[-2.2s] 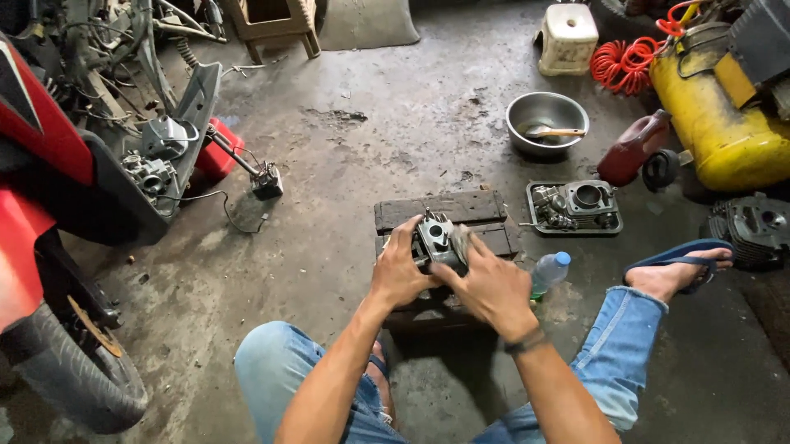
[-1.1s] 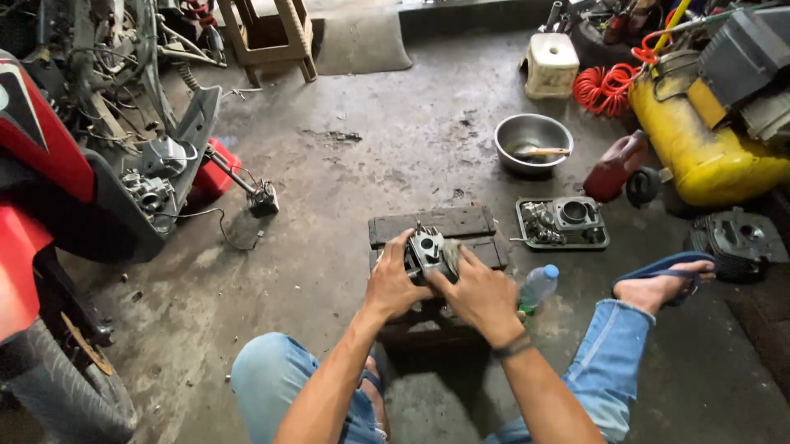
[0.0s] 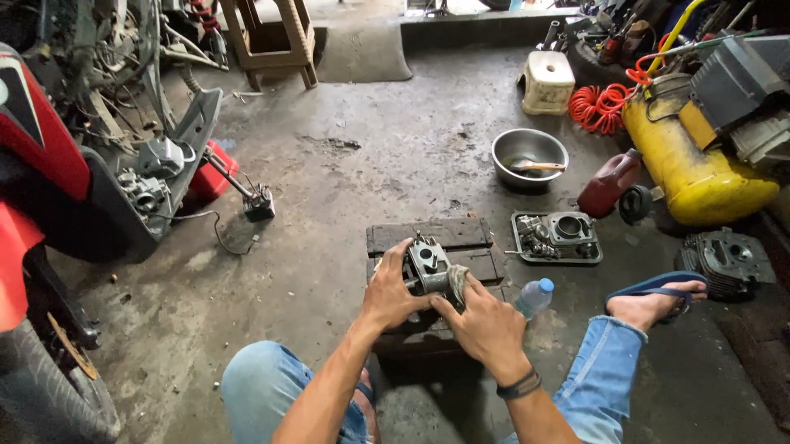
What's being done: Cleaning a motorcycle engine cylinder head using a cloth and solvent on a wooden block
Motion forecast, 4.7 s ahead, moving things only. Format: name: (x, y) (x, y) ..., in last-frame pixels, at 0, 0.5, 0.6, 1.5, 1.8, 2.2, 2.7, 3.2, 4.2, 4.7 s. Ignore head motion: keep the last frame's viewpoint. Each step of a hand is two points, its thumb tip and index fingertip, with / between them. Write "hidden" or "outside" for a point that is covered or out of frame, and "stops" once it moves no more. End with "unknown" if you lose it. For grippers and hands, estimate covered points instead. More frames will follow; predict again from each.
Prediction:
dirty gray cloth: (457, 281) (452, 273) (449, 270) (452, 273) (449, 267) (453, 277) (471, 291) (455, 279) (447, 260) (493, 323)
right hand: (435, 300)/(461, 282) (434, 291)/(461, 279) (432, 285)/(457, 279) (434, 282)/(459, 287) (433, 282)/(460, 288) (435, 292)/(458, 274) (450, 299)/(474, 316) (433, 287)/(458, 281) (431, 270)/(450, 257) (481, 333)/(492, 324)

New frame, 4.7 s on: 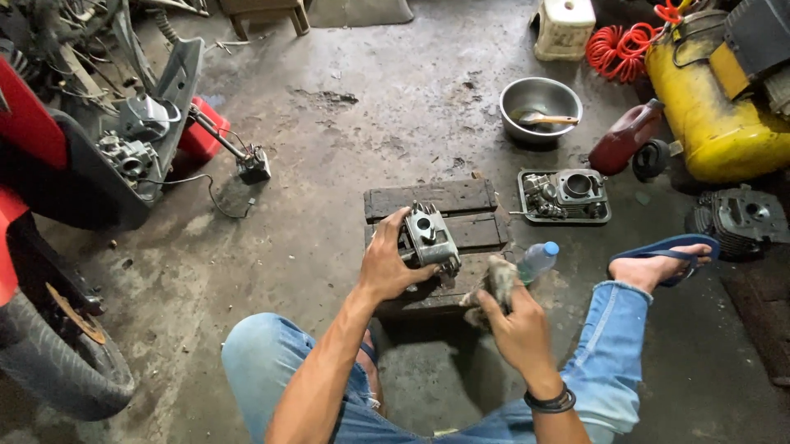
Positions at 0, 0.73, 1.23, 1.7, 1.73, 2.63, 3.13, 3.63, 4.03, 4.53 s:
dirty gray cloth: (496, 286) (497, 290) (456, 254) (447, 247) (447, 250) (443, 254) (451, 254) (441, 252) (440, 254) (429, 243)
left hand: (435, 270)/(406, 208) (437, 275)/(407, 213) (440, 270)/(407, 210) (439, 270)/(410, 208) (439, 270)/(409, 208) (432, 265)/(405, 203) (437, 273)/(407, 210) (441, 269)/(408, 204) (441, 263)/(409, 205) (418, 266)/(406, 205)
right hand: (483, 297)/(495, 286) (484, 299)/(487, 275) (434, 275)/(458, 269) (424, 261)/(448, 243) (424, 261)/(447, 244) (415, 273)/(444, 244) (433, 266)/(452, 243) (421, 263)/(440, 249) (421, 280)/(442, 263) (414, 260)/(428, 244)

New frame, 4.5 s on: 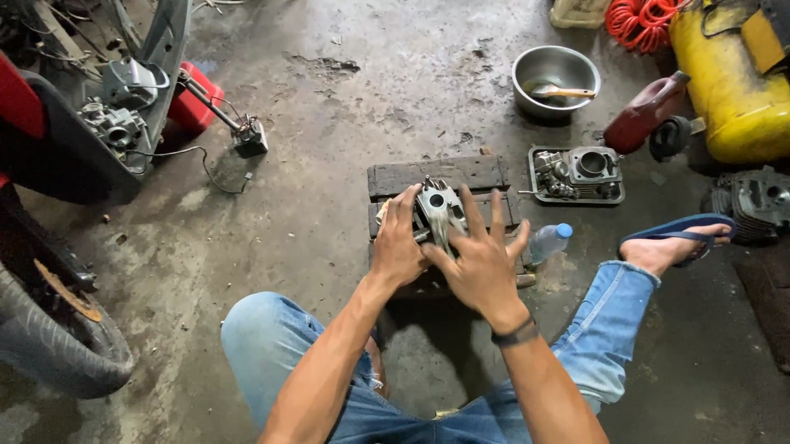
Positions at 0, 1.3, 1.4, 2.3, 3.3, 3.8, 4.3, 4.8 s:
dirty gray cloth: (439, 228) (437, 214) (451, 241) (450, 248) (441, 249) (439, 240) (435, 231) (440, 240)
left hand: (425, 250)/(417, 185) (424, 250)/(422, 182) (443, 249)/(423, 183) (432, 253)/(422, 190) (434, 242)/(416, 182) (421, 242)/(417, 181) (422, 244)/(421, 181) (441, 240)/(422, 182)
right hand: (423, 245)/(438, 229) (418, 243)/(434, 215) (428, 271)/(453, 243) (425, 257)/(446, 243) (427, 267)/(444, 257) (420, 252)/(435, 233) (419, 245)/(438, 223) (424, 257)/(443, 235)

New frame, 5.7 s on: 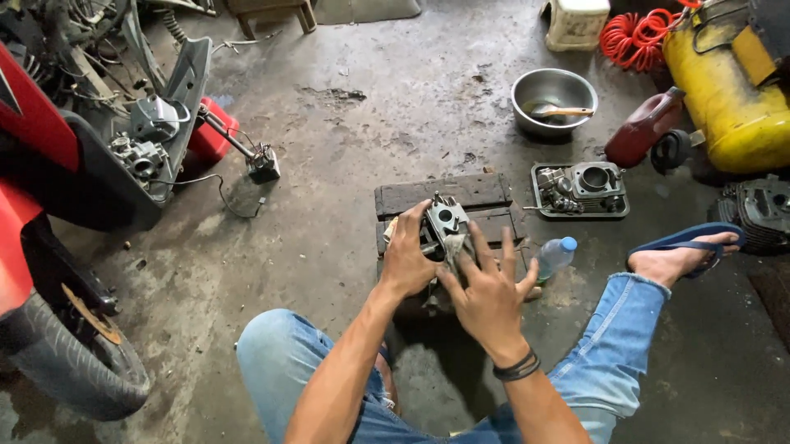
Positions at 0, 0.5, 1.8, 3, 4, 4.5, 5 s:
dirty gray cloth: (453, 255) (458, 263) (462, 279) (466, 278) (480, 272) (479, 274) (497, 277)
left hand: (456, 259)/(428, 198) (460, 264)/(430, 199) (452, 255)/(427, 202) (451, 256)/(425, 204) (453, 257)/(428, 204) (452, 260)/(428, 206) (446, 271)/(421, 208)
right hand: (438, 272)/(454, 255) (468, 251)/(474, 249) (474, 253)/(472, 252) (475, 260)/(471, 256) (494, 251)/(486, 241) (490, 244)/(473, 243) (541, 254)/(531, 237)

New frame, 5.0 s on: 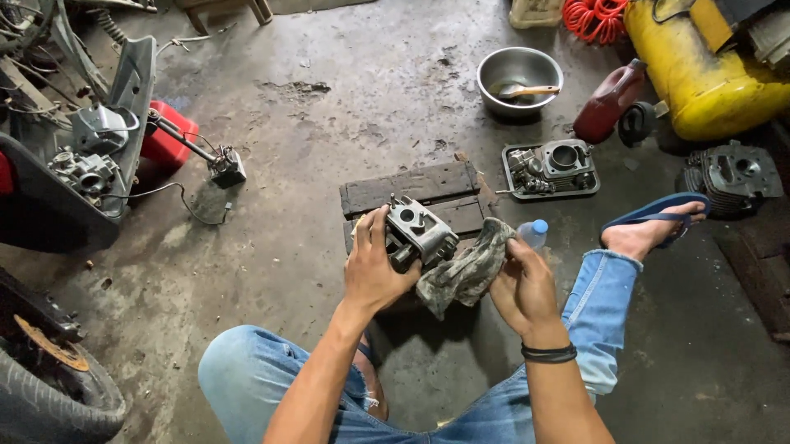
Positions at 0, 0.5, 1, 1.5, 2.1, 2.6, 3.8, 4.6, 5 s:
dirty gray cloth: (468, 270) (477, 267) (486, 273) (458, 257) (446, 256) (451, 255) (436, 264) stops
left hand: (417, 267)/(386, 204) (433, 260)/(384, 208) (435, 270)/(401, 216) (434, 274)/(406, 218) (433, 270)/(403, 214) (432, 267)/(400, 210) (432, 267)/(402, 208) stops
right hand: (511, 242)/(499, 227) (517, 238)/(520, 237) (512, 247)/(513, 249) (449, 260)/(455, 262) (457, 277)/(445, 255) (460, 287)/(451, 263) (439, 237)/(438, 222) (434, 235)/(437, 217) (437, 245)/(442, 229)

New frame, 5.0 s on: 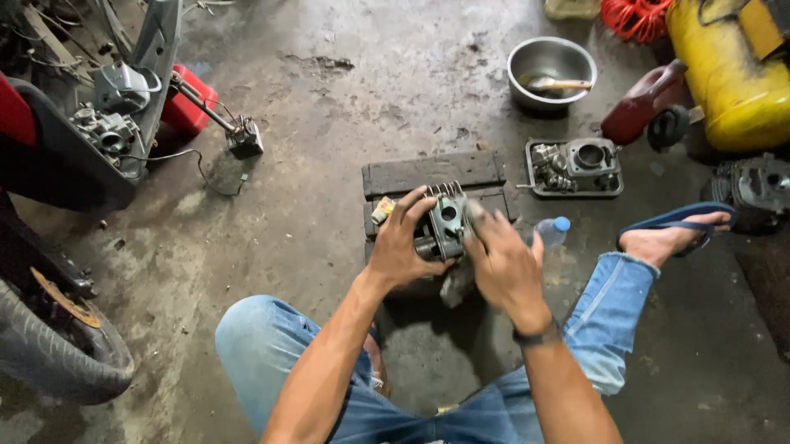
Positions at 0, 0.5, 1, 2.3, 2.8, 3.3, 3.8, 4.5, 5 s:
dirty gray cloth: (463, 257) (466, 247) (465, 253) (472, 251) (468, 255) (469, 261) (512, 288) (479, 224) (475, 215)
left hand: (453, 261)/(435, 198) (452, 267)/(435, 199) (449, 264)/(439, 201) (452, 270)/(441, 211) (454, 271)/(438, 207) (448, 266)/(437, 201) (454, 253)/(421, 193) (446, 249)/(424, 195) (471, 251)/(423, 191)
right hand: (464, 234)/(468, 218) (444, 242)/(467, 214) (441, 244)/(471, 213) (443, 246)/(469, 214) (441, 256)/(469, 216) (453, 268)/(479, 221) (539, 281)/(541, 272) (487, 249)/(484, 232) (483, 245)/(480, 234)

